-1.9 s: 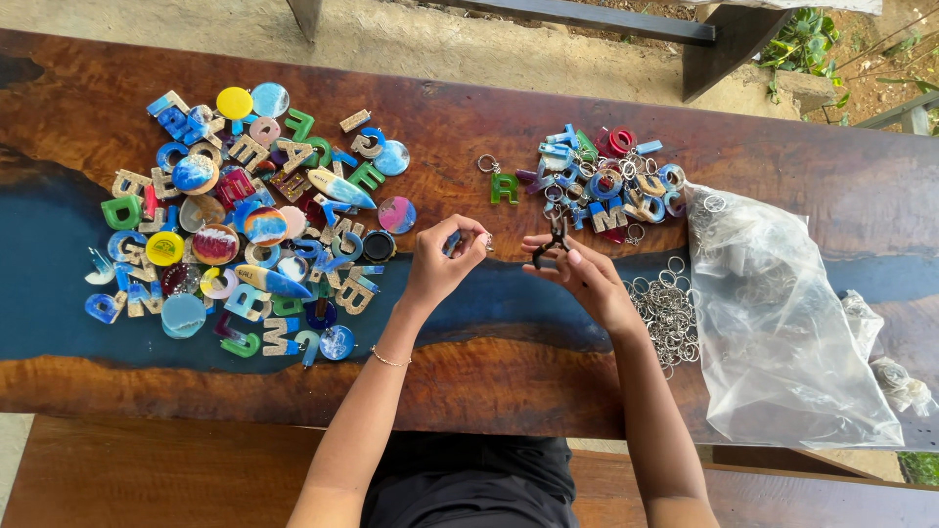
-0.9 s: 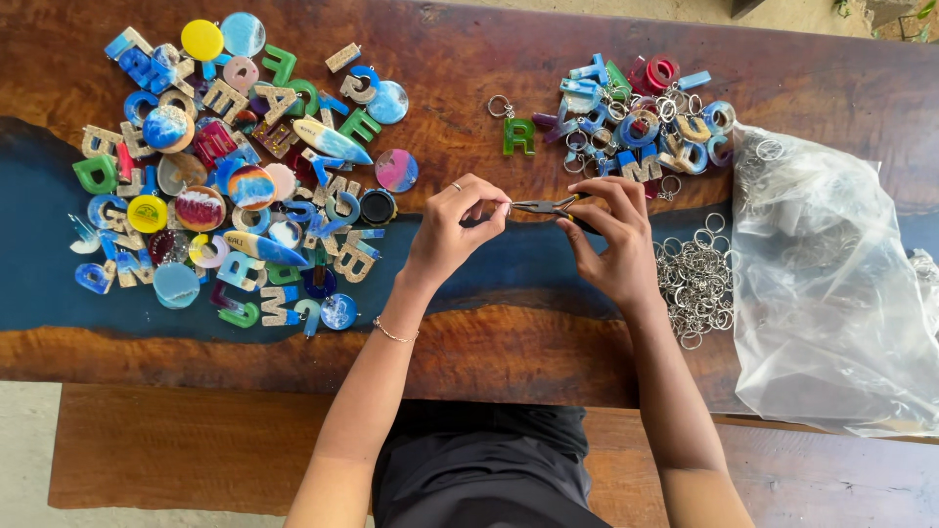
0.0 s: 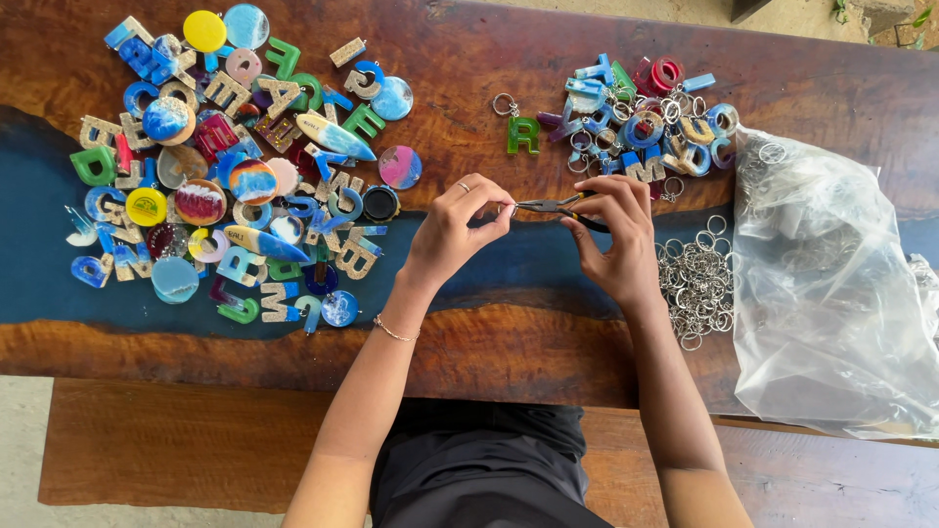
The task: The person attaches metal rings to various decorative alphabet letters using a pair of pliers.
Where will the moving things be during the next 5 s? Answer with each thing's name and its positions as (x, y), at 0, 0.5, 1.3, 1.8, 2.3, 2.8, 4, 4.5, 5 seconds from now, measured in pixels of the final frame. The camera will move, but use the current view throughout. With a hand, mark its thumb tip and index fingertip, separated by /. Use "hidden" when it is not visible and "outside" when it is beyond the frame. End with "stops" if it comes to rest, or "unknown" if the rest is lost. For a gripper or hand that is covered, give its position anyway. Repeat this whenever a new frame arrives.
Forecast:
black-handled needle-nose pliers: (565, 207) (564, 208) (562, 209) (563, 209) (562, 206) (565, 206) (563, 204) (547, 228) (546, 230)
left hand: (511, 206)/(509, 210) (512, 205)/(508, 211) (513, 205)/(512, 209) (518, 208)/(514, 211) (514, 201)/(512, 208) (511, 200)/(511, 206) (512, 199)/(515, 194) (480, 233)/(489, 172) (478, 220)/(486, 157)
right hand: (563, 214)/(572, 211) (565, 213)/(566, 194) (565, 215)/(561, 195) (566, 209)/(562, 196) (567, 207)/(565, 195) (564, 215)/(564, 189) (561, 213)/(563, 188) (545, 235)/(539, 213) (544, 237)/(539, 219)

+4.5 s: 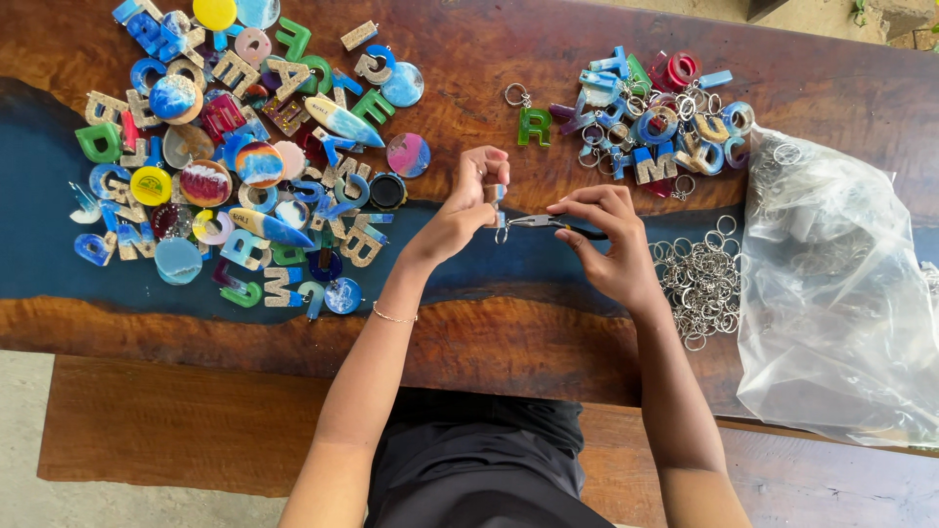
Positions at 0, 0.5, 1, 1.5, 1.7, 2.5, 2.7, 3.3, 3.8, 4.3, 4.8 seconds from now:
black-handled needle-nose pliers: (558, 221) (557, 223) (557, 228) (559, 225) (568, 208) stops
silver key ring with chain: (502, 230) (509, 223) (512, 228) (514, 226) (521, 204) (522, 186) (520, 189) (520, 194) (518, 195) stops
left hand: (488, 224)/(501, 163) (487, 211)/(499, 147) (485, 215)/(505, 163) (491, 215)/(512, 171) (507, 201)/(503, 157) (518, 189)/(516, 188) (518, 191)/(516, 190) (518, 196)/(516, 195) (513, 196)/(514, 197) stops
right hand: (555, 228)/(551, 205) (554, 231)/(550, 212) (554, 236)/(548, 217) (558, 234)/(550, 216) (567, 219)/(563, 198) (564, 208)/(563, 183) (564, 208)/(568, 176) (571, 208)/(574, 176) (567, 213)/(573, 178) (571, 214)/(572, 184) (572, 213)/(572, 187)

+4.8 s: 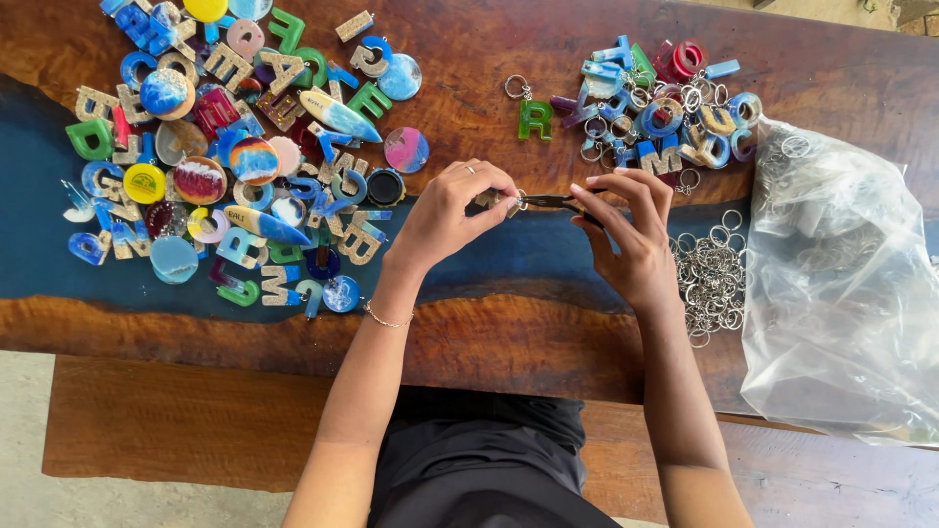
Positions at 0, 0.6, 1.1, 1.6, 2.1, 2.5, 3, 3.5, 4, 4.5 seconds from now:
blue and beige letter M: (497, 201) (495, 200) (508, 207) (509, 218) stops
right hand: (573, 213)/(573, 186) (579, 213)/(568, 191) (576, 210)/(574, 203) (578, 211)/(579, 203) stops

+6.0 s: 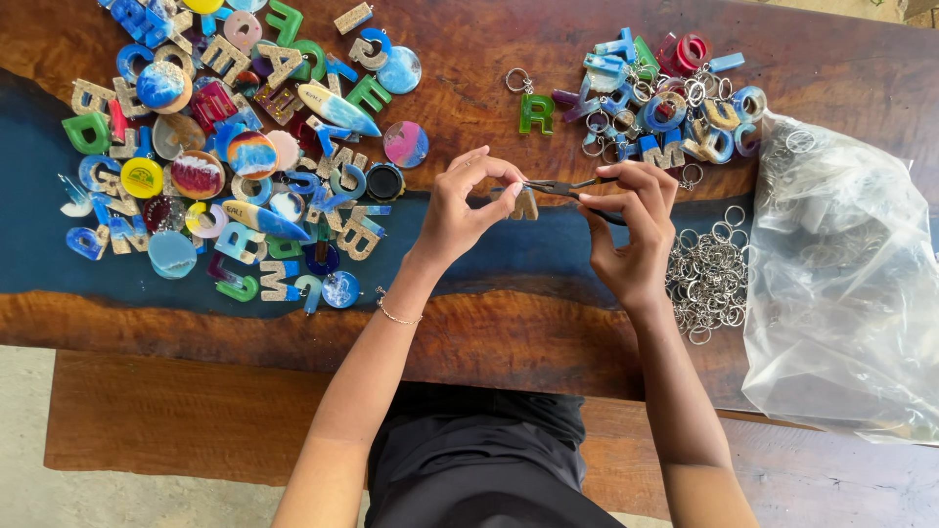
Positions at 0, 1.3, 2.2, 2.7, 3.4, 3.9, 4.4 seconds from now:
blue and beige letter M: (521, 204) (519, 186) (519, 183) (518, 185) (528, 171) stops
right hand: (582, 199)/(584, 197) (572, 201)/(580, 188) (580, 196)/(579, 191) (574, 199)/(577, 188) (577, 197)/(570, 194) (576, 199)/(567, 202) (576, 203)/(568, 225)

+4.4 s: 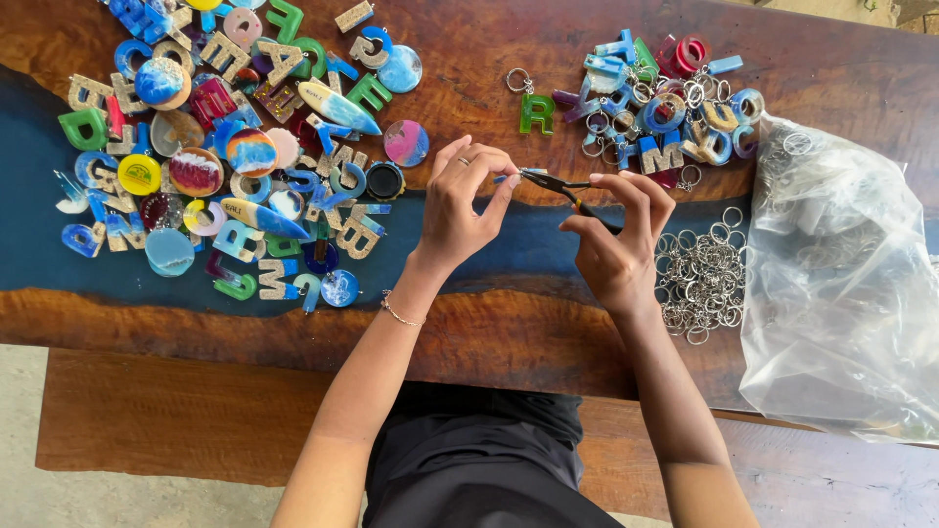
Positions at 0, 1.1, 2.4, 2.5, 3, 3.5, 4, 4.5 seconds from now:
black-handled needle-nose pliers: (565, 188) (566, 188) (581, 198) (575, 206) (573, 207) (571, 211) (565, 215) (584, 201)
blue and beige letter M: (525, 175) (527, 175) (532, 213) (529, 216) (534, 219) (531, 222) (525, 227) (501, 163)
silver key ring with chain: hidden hidden (534, 188) (538, 189) (524, 182) (523, 184) (519, 184) (459, 131)
left hand: (517, 174)/(514, 178) (517, 173)/(512, 177) (525, 188)/(527, 185) (529, 191)/(531, 187) (530, 187)/(516, 156) (533, 190)/(510, 157) (526, 188)/(505, 149) (467, 141)/(463, 103)
right hand: (576, 202)/(569, 224) (583, 202)/(575, 224) (548, 230)/(566, 193) (539, 233)/(559, 206) (540, 230)/(556, 219) (539, 232)/(552, 221) (536, 235)/(547, 221) (556, 206)/(566, 201)

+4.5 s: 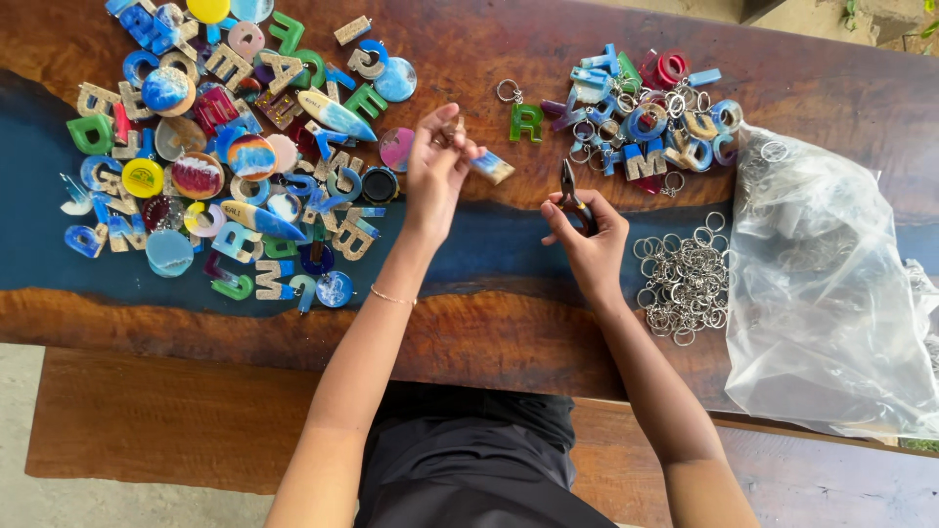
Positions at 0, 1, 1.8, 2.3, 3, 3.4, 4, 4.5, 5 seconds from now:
black-handled needle-nose pliers: (571, 201) (567, 196) (569, 194) (569, 193) (569, 192) (581, 200) (667, 258) (703, 253) (606, 170)
blue and beige letter M: (491, 166) (477, 122) stops
silver key ring with chain: (452, 135) (490, 80) stops
blue and beige letter K: hidden hidden hidden hidden (312, 217) (373, 201) (512, 220) (519, 243) (514, 247)
light blue letter C: hidden hidden hidden (332, 185) (310, 164) stops
left hand: (459, 145)/(455, 108) (339, 140)/(351, 134) (374, 206)/(341, 169) (326, 191)/(328, 165) (335, 222)/(300, 194) (384, 214)/(365, 189) (521, 225)/(510, 206) (507, 219)/(514, 222) (526, 201)/(548, 187)
right hand: (544, 206)/(553, 202) (557, 198)/(547, 193) (567, 195)/(553, 194) (565, 194)/(553, 193) (565, 193)/(551, 194) (560, 202)/(558, 196) (643, 257)/(670, 253) (687, 238)/(681, 242) (579, 179)/(572, 183)

